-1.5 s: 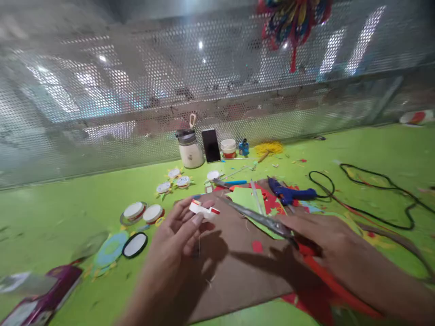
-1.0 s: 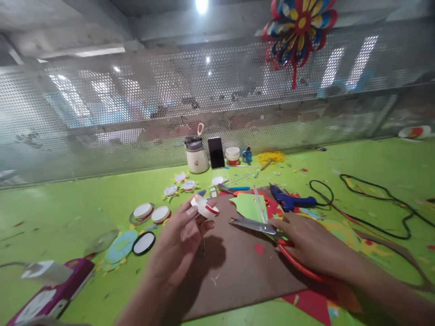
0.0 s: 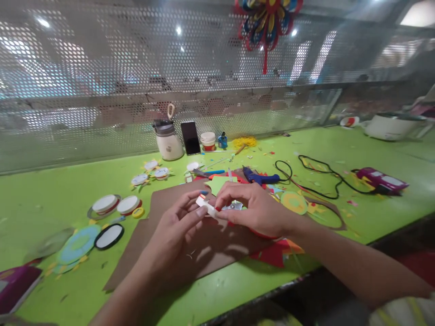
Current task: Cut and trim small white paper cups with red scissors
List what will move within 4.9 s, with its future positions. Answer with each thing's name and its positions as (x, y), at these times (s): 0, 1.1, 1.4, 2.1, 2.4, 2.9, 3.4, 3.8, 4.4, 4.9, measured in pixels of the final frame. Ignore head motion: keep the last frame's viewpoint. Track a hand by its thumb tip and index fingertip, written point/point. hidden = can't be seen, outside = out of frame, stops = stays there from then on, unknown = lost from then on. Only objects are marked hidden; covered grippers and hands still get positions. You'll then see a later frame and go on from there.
trimmed white paper cup with printed base: (207, 207) (200, 197) (214, 208) (220, 211) (220, 213) (207, 197) (202, 198) (206, 201) (213, 205) (182, 190)
left hand: (209, 205)/(207, 194) (211, 207)/(194, 187) (223, 224)/(209, 194) (218, 210)/(223, 202) (218, 208)/(225, 202) (214, 205)/(206, 190) (209, 208)/(201, 188) (210, 210)/(200, 193) (215, 216)/(212, 193) (185, 190)/(180, 182)
right hand: (217, 215)/(217, 216) (220, 200)/(215, 205) (220, 201)/(222, 218) (226, 209)/(233, 221) (225, 210)/(234, 224) (228, 194)/(226, 198) (224, 202)/(221, 208) (221, 204)/(216, 206) (215, 212)/(218, 215) (235, 181)/(232, 186)

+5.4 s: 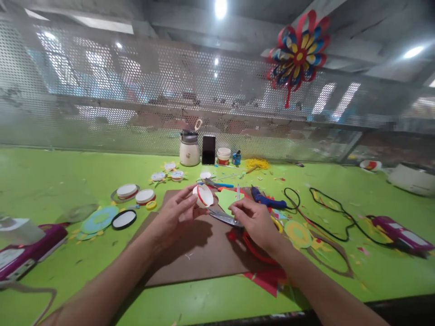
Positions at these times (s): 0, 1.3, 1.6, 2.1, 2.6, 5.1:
trimmed white paper cup with printed base: (203, 196) (213, 203) (215, 207) (218, 211) (218, 213) (152, 178)
left hand: (199, 195)/(203, 186) (219, 212)/(220, 195) (219, 218)/(219, 197) (220, 224)/(218, 196) (218, 225)/(220, 202) (161, 176)/(155, 170)
right hand: (232, 208)/(230, 214) (233, 210)/(229, 215) (232, 212)/(229, 216) (224, 222)/(223, 220) (224, 223)/(225, 224) (238, 196)/(238, 197)

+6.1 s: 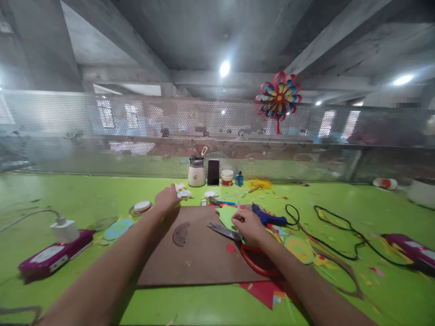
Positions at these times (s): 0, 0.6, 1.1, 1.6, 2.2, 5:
scissors with red and yellow handles: (241, 239) (241, 239) (241, 239) (241, 239) (241, 239) (227, 241)
trimmed white paper cup with printed base: hidden hidden hidden hidden (195, 192) (195, 219)
left hand: (180, 197)/(177, 192) (182, 203)/(179, 199) (182, 201)/(179, 197) (180, 194)/(177, 190) (199, 193)/(195, 189) (203, 229)/(201, 221)
right hand: (229, 220)/(231, 219) (236, 210)/(238, 212) (245, 199)/(247, 199) (254, 190)/(255, 190) (263, 192)/(263, 192) (229, 248)/(233, 241)

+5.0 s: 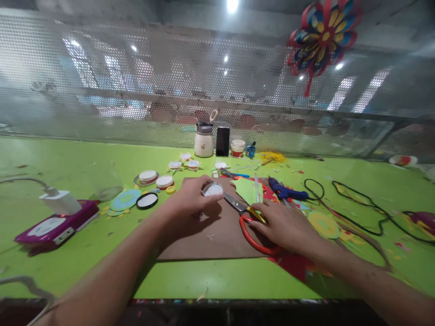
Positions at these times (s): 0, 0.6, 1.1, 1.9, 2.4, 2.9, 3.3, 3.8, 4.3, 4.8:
trimmed white paper cup with printed base: (213, 191) (226, 214) (226, 220) (224, 218) (224, 216) (225, 214) (225, 213) (224, 213) (225, 209) (225, 210)
short white paper cup with red band: (164, 183) (164, 183) (161, 185) (189, 166) (220, 168) (243, 176) (244, 183) (246, 187) (249, 176) (251, 176)
left hand: (224, 203)/(219, 194) (232, 227)/(225, 209) (232, 232)/(232, 207) (231, 229)/(228, 208) (229, 226)/(230, 207) unknown
right hand: (250, 220)/(251, 213) (234, 181)/(232, 184) (157, 189)/(156, 183) (197, 158)/(185, 161) (228, 159)/(211, 159) (252, 169)/(237, 168) (250, 191)/(237, 166) (250, 201)/(237, 175) (259, 172)/(245, 174) (257, 170)/(248, 179)

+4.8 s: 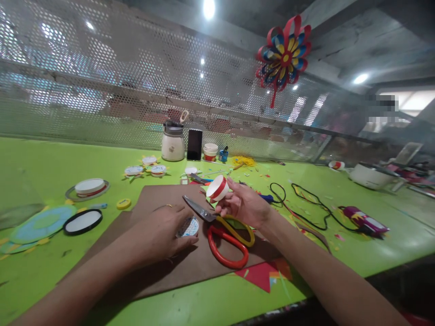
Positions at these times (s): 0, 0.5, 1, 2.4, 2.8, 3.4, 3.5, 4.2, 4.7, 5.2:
trimmed white paper cup with printed base: (190, 227) (188, 220) (182, 197) (168, 190) (164, 192) (175, 150) (179, 149) (193, 161) (179, 173) (166, 165)
short white paper cup with red band: (217, 189) (221, 187) (220, 193) (213, 205) (211, 210) (205, 211) (204, 212) (208, 204) (192, 239) (181, 243)
left hand: (194, 232)/(192, 232) (189, 227)/(190, 224) (193, 203)/(191, 194) (176, 197)/(175, 180) (174, 198)/(173, 185) (184, 149)/(179, 148) (188, 149)/(186, 150) (205, 165)/(199, 164) (186, 177)/(181, 170) (178, 167)/(168, 164)
right hand: (225, 181)/(216, 190) (220, 188)/(218, 178) (223, 186)/(216, 187) (214, 202)/(205, 191) (209, 210)/(202, 197) (203, 217)/(198, 204) (203, 218)/(198, 204) (209, 205)/(201, 193) (192, 256)/(184, 222) (176, 264)/(184, 241)

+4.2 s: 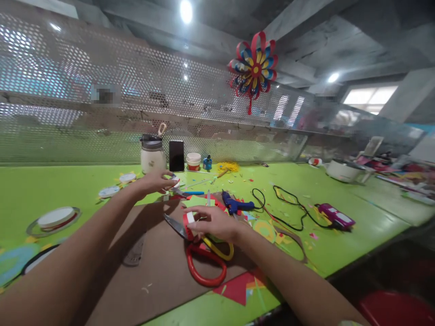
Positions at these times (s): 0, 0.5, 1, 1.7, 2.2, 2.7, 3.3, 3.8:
trimmed white paper cup with printed base: (172, 180) (159, 193) (141, 189) (224, 199) (224, 199) (224, 199) hidden hidden
short white paper cup with red band: (189, 224) (171, 266) (161, 271) (169, 265) stops
blue hot glue gun: (235, 205) (235, 205) (235, 205) (236, 203) (241, 195) (235, 196) (228, 197) (229, 203)
left hand: (184, 184)/(180, 181) (165, 197)/(161, 189) (153, 191)/(145, 186) (226, 201)/(226, 193) unknown
right hand: (187, 228)/(181, 214) (167, 289)/(161, 250) (151, 299)/(161, 270) (240, 208)/(239, 202) (246, 201)/(245, 196) (240, 201)/(240, 195) (233, 202)/(233, 197) (237, 198)/(235, 194)

